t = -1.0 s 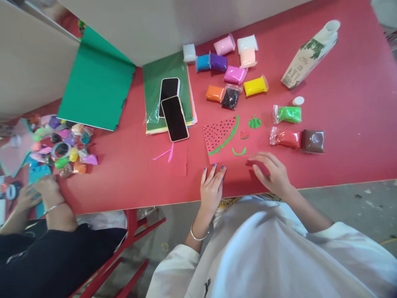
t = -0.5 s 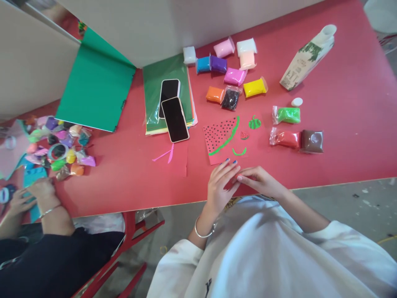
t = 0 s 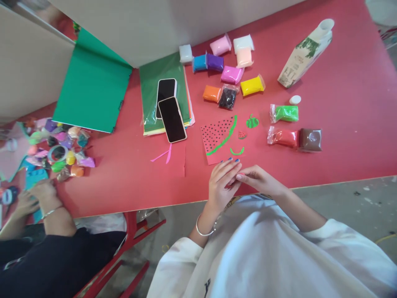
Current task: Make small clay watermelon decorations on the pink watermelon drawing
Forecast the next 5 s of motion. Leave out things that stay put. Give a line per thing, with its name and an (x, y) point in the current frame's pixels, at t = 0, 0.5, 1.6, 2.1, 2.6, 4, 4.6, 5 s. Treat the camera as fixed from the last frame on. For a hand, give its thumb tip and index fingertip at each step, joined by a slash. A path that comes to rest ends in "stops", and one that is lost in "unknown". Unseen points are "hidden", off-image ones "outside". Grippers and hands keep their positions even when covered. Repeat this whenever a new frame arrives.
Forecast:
left hand: (240, 178)/(243, 166) (244, 179)/(247, 170) (227, 177)/(227, 168) (203, 185)/(201, 179) (201, 189)/(197, 184) (247, 162)/(255, 157) (237, 176)/(249, 167) (234, 174)/(245, 164)
right hand: (238, 180)/(229, 185) (247, 182)/(241, 174) (252, 166)/(253, 163) (217, 186)/(206, 172) (234, 160)/(220, 153) (316, 158)/(305, 157) (260, 177)/(251, 167) (260, 177)/(252, 166)

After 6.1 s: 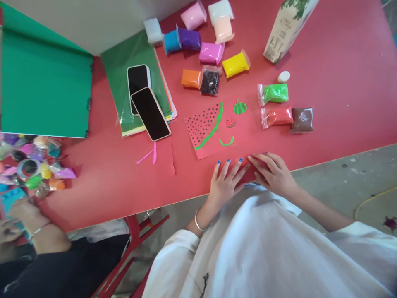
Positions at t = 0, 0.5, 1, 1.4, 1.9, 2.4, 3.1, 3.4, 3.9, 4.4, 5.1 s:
small red clay piece: (244, 163) (239, 162) (239, 160) (240, 160) (236, 155) (229, 142) (224, 163) (219, 163) (219, 161) hidden hidden
left hand: (244, 183)/(247, 167) (243, 188)/(247, 171) (234, 178)/(239, 164) (231, 164)/(237, 156) (233, 156)/(233, 153) (224, 145)/(225, 137) (213, 168)/(215, 157) (211, 172)/(213, 160) (220, 177)/(219, 161) (223, 176)/(219, 158) (226, 177)/(219, 159)
right hand: (257, 172)/(250, 158) (259, 172)/(252, 158) (251, 170)/(244, 155) (246, 163)/(242, 156) (241, 155)/(240, 153) (235, 141)/(232, 139) (238, 165)/(230, 158) (227, 177)/(219, 157) (227, 175)/(219, 156) (232, 181)/(222, 165) (231, 180)/(225, 160)

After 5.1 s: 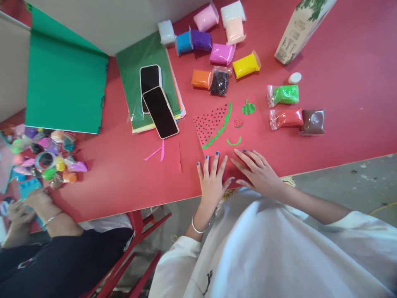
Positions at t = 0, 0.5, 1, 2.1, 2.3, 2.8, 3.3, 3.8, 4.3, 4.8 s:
left hand: (232, 177)/(226, 158) (232, 176)/(225, 157) (233, 178)/(223, 159) (232, 174)/(228, 159) (232, 174)/(228, 159) (223, 169)/(222, 156) (222, 171)/(221, 157) (225, 172)/(223, 157) (227, 172)/(229, 158) (224, 174)/(225, 162)

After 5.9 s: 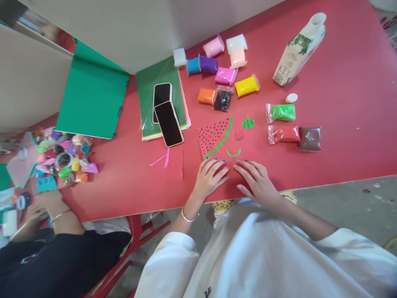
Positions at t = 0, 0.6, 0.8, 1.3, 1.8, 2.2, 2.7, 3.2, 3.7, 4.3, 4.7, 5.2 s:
small red clay piece: (230, 166) (229, 169) (239, 167) (235, 155) (234, 152) (232, 151) (232, 152) (230, 151) (231, 149) (231, 148) (231, 150) (230, 151)
left hand: (227, 177)/(228, 169) (227, 175)/(229, 172) (233, 177)/(237, 172) (230, 156)/(229, 152) (227, 153)/(228, 153) (225, 153)/(226, 153) (225, 153)/(225, 153) (226, 153)/(226, 150) (227, 165)/(231, 153) (233, 164)/(231, 150) (227, 165)/(226, 152) (232, 163)/(226, 148)
right hand: (238, 185)/(235, 167) (245, 175)/(241, 177) (241, 168)/(240, 171) (241, 154)/(240, 155) (238, 150)/(240, 151) (237, 149)/(239, 152) (236, 149)/(239, 152) (235, 149)/(238, 150) (241, 145)/(236, 142) (244, 158)/(236, 147) (241, 164)/(234, 148) (241, 165)/(234, 147)

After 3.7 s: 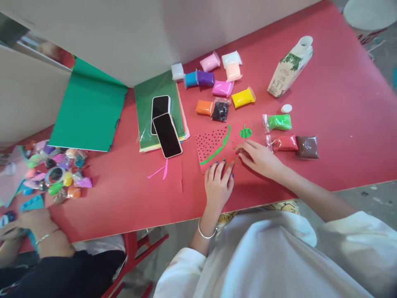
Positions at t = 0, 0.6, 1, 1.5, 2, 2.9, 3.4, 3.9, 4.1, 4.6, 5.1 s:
left hand: (228, 175)/(232, 163) (233, 174)/(231, 160) (228, 176)/(226, 162) (233, 173)/(226, 158) (235, 173)/(228, 158) (228, 173)/(223, 160) (225, 173)/(223, 161) (225, 173)/(223, 161) (225, 174)/(223, 161) (225, 173)/(223, 161) (228, 173)/(225, 158)
right hand: (241, 156)/(236, 152) (245, 168)/(236, 157) (242, 174)/(234, 158) (242, 175)/(234, 157) (241, 174)/(235, 156) (234, 173)/(229, 158) (233, 172)/(229, 159) (232, 172)/(228, 158) (232, 171)/(229, 157) (231, 171)/(226, 157) (240, 175)/(235, 158)

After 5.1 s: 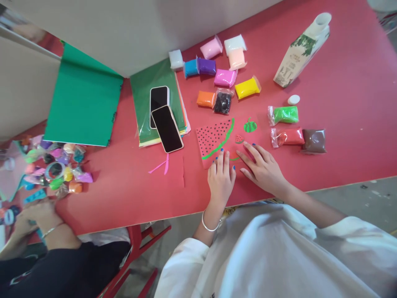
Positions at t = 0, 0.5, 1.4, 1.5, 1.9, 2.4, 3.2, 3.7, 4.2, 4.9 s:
left hand: (230, 168)/(228, 153) (232, 172)/(234, 158) (240, 173)/(237, 157) (240, 173)/(236, 157) (240, 173)/(236, 158) (240, 174)/(236, 158) (234, 165)/(239, 154) (233, 172)/(234, 159) (231, 170)/(228, 155) (232, 170)/(228, 155)

